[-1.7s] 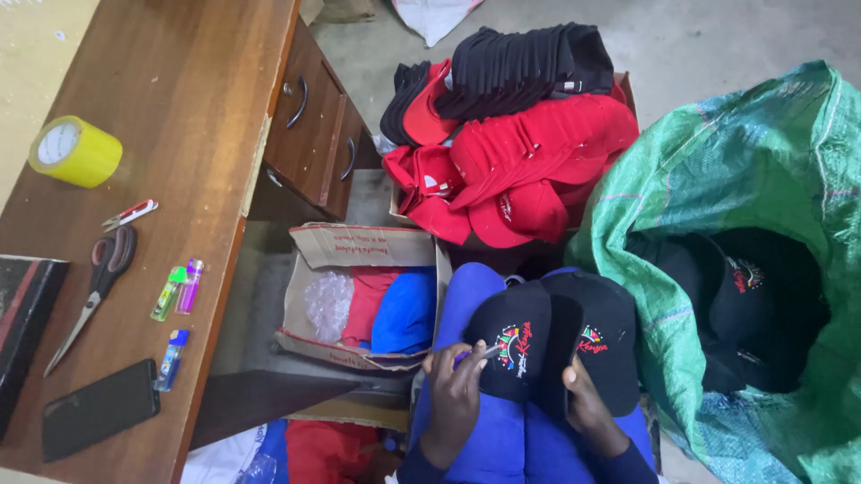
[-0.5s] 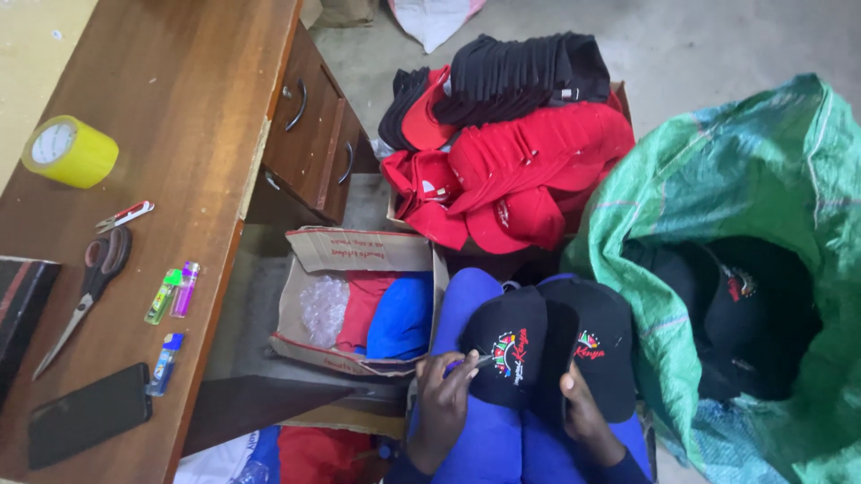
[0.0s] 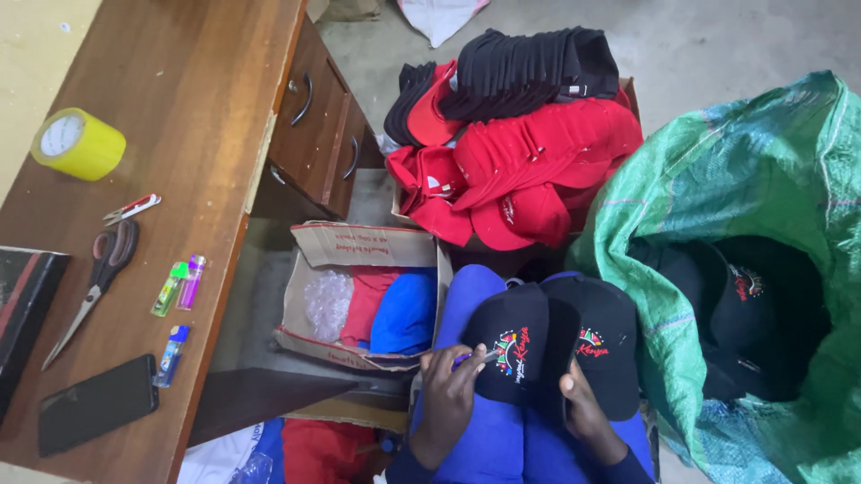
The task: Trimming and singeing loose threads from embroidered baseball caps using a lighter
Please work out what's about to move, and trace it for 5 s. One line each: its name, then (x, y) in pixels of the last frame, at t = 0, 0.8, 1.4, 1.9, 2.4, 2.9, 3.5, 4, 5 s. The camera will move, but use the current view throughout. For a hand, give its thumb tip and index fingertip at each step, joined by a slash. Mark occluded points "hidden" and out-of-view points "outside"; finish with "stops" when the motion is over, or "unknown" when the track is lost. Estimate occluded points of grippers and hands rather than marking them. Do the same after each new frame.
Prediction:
right hand: (564, 380)/(549, 337) (567, 373)/(553, 336) (568, 377)/(552, 341) (563, 390)/(547, 341) (565, 387)/(551, 342) (560, 395)/(553, 347) stops

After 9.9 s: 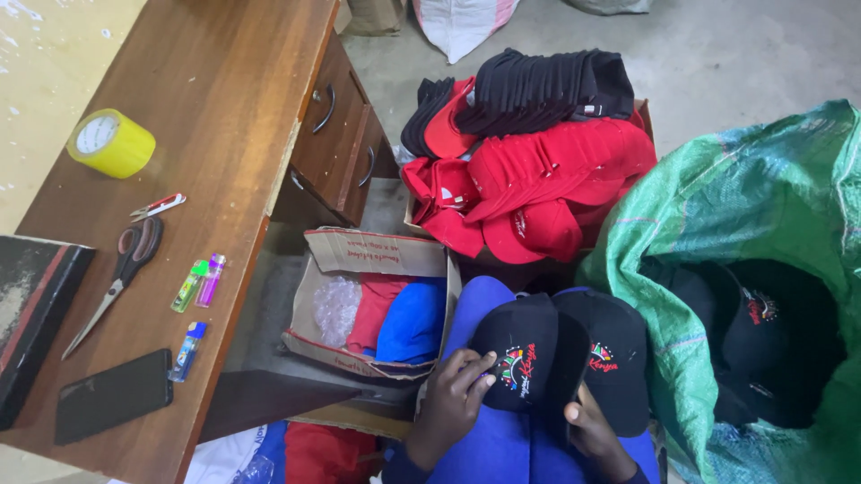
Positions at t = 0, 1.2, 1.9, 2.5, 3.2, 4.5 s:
purple thread snips: (480, 368) (479, 363) (481, 367) (485, 369) (479, 367) (476, 349)
left hand: (490, 378)/(493, 357) (482, 372)/(494, 357) (483, 381)/(487, 360) (492, 377)/(496, 354) (480, 375)/(486, 356) (477, 364)/(492, 348)

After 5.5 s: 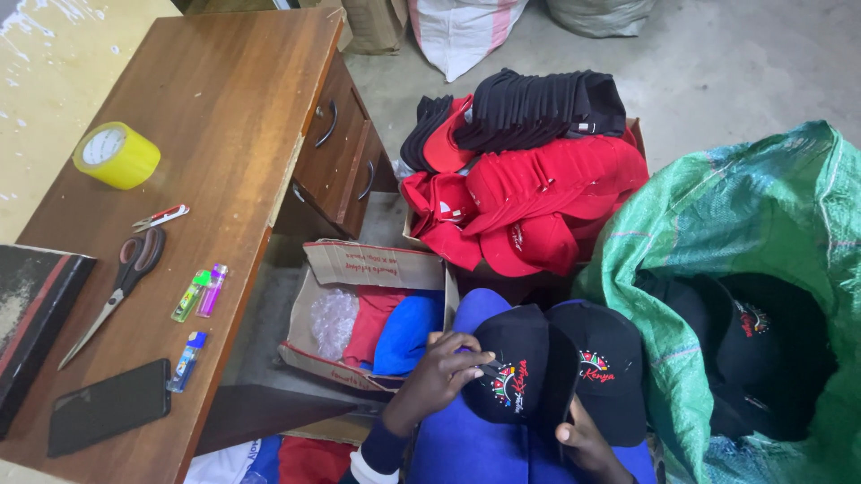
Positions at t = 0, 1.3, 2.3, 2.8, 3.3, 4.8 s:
left hand: (477, 375)/(493, 361) (478, 373)/(491, 359) (483, 370)/(496, 358) (485, 376)/(495, 356) (489, 379)/(503, 365) (498, 384)/(500, 362)

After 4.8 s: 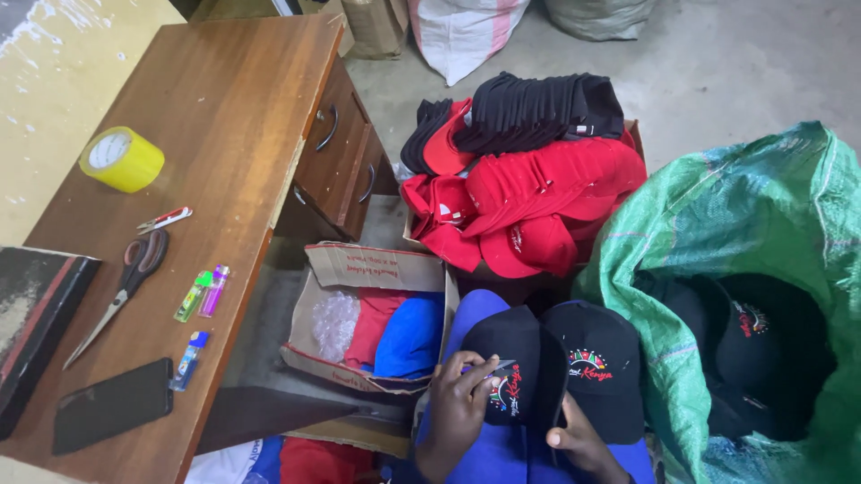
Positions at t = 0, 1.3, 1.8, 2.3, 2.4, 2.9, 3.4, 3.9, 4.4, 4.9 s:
purple thread snips: (486, 368) (479, 383) (485, 384) (483, 379) (463, 358) (464, 335) (478, 359) (493, 385) hidden hidden
left hand: (496, 382)/(498, 360) (494, 397)/(500, 374) (493, 393)/(503, 381) (497, 378)/(498, 363) (474, 364)/(466, 339) (463, 336)/(472, 308) (494, 352)/(501, 336) (517, 396)/(512, 352) (498, 354)/(498, 358) (492, 397)/(495, 362)
right hand: (549, 437)/(536, 379) (559, 417)/(548, 374) (558, 416)/(538, 375) (559, 417)/(553, 372) (561, 408)/(553, 374) (585, 372)/(564, 360) (569, 396)/(557, 381) (570, 406)/(550, 374) (563, 416)/(548, 373) (567, 422)/(554, 375)

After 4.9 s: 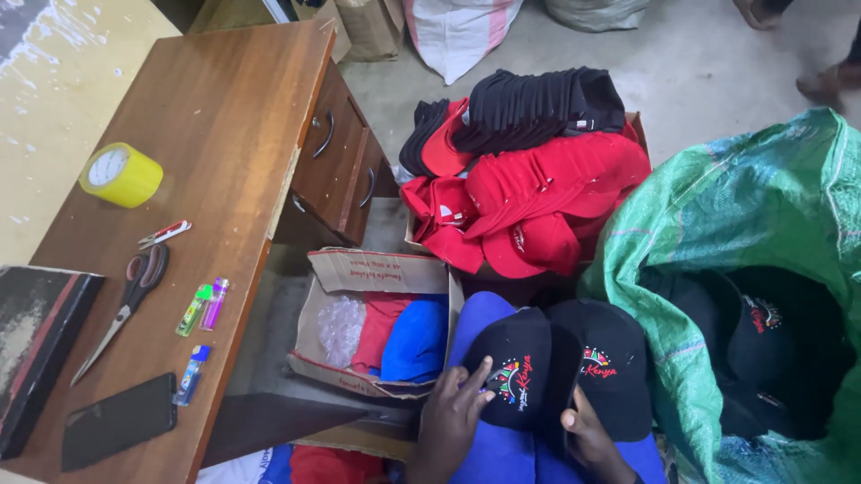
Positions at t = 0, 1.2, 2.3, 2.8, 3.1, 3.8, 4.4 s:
left hand: (488, 397)/(490, 362) (483, 387)/(493, 364) (483, 381)/(491, 363) (487, 379)/(495, 362) (487, 388)/(490, 364) stops
right hand: (566, 418)/(553, 369) (562, 415)/(546, 367) (560, 418)/(549, 369) (561, 409)/(545, 366) (573, 381)/(545, 366) (572, 382)/(547, 366) (578, 378)/(546, 369)

